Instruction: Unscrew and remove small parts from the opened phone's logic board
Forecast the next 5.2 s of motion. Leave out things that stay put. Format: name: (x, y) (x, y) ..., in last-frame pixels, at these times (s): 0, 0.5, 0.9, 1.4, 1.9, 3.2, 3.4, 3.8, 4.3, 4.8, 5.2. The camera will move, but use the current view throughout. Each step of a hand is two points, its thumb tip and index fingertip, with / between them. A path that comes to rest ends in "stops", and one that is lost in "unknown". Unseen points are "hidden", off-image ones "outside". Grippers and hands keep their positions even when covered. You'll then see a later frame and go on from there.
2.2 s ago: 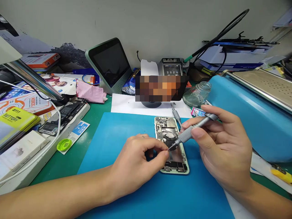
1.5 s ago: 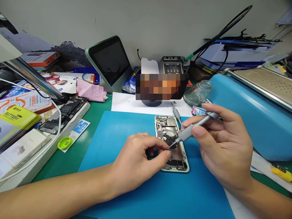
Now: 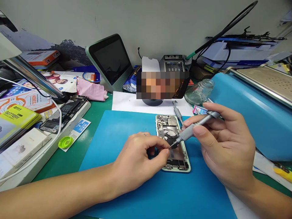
gray precision screwdriver: (194, 128) (194, 128) (195, 128) (195, 128) (195, 128) (207, 132) (205, 133) (204, 137) (197, 139) (189, 148) (187, 149)
left hand: (166, 150)/(172, 153) (167, 150)/(173, 152) (167, 150)/(172, 152) (166, 150)/(171, 156) (166, 150)/(172, 155) (170, 166)/(170, 171) (175, 181)/(178, 169) (187, 200)/(180, 164) (184, 200)/(178, 166) (183, 197)/(178, 165) (181, 194)/(177, 163)
right hand: (193, 124)/(204, 104) (193, 123)/(204, 105) (194, 124)/(206, 104) (193, 124)/(206, 104) (194, 124)/(204, 105) (199, 131)/(223, 107) (196, 135)/(218, 111) (194, 140)/(215, 117) (189, 142)/(208, 120) (183, 150)/(180, 138) (184, 150)/(179, 143)

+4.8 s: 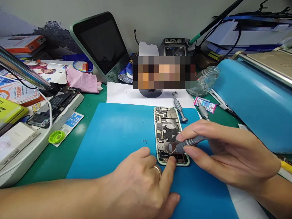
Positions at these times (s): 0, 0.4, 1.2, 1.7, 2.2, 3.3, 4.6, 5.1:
gray precision screwdriver: (191, 142) (188, 143) (186, 144) (184, 148) (184, 150) (189, 153) (214, 176) (219, 164)
left hand: (181, 193)/(177, 159) (180, 190)/(176, 157) (182, 190)/(176, 158) (181, 189)/(173, 162) (182, 190)/(175, 161) (183, 190)/(169, 169) (186, 189)/(176, 160) unknown
right hand: (184, 144)/(181, 131) (185, 144)/(180, 136) (183, 143)/(177, 140) (185, 154)/(177, 140) (191, 156)/(174, 145) (189, 163)/(182, 153) (199, 178)/(184, 167) unknown

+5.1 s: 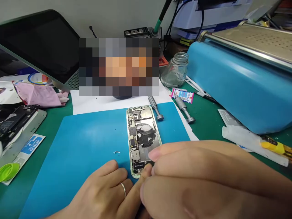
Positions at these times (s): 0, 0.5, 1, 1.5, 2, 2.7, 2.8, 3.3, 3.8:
gray precision screwdriver: hidden hidden (190, 72) (175, 96) (199, 107) (190, 121) (190, 124) (191, 115) (192, 106)

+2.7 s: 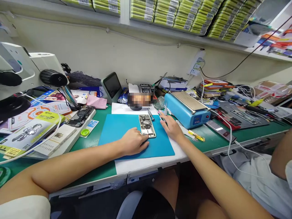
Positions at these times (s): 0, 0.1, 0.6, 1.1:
right hand: (159, 122)/(158, 116) (160, 122)/(159, 115) (166, 121)/(159, 116) (166, 122)/(159, 118)

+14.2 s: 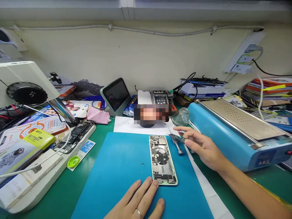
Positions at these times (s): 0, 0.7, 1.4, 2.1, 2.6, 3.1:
gray precision screwdriver: (178, 139) (210, 189) (212, 205) (214, 205) outside outside
right hand: (184, 139)/(184, 143) (191, 178)/(197, 170) (199, 198)/(199, 210) (199, 194)/(198, 206) (200, 215)/(197, 217) outside

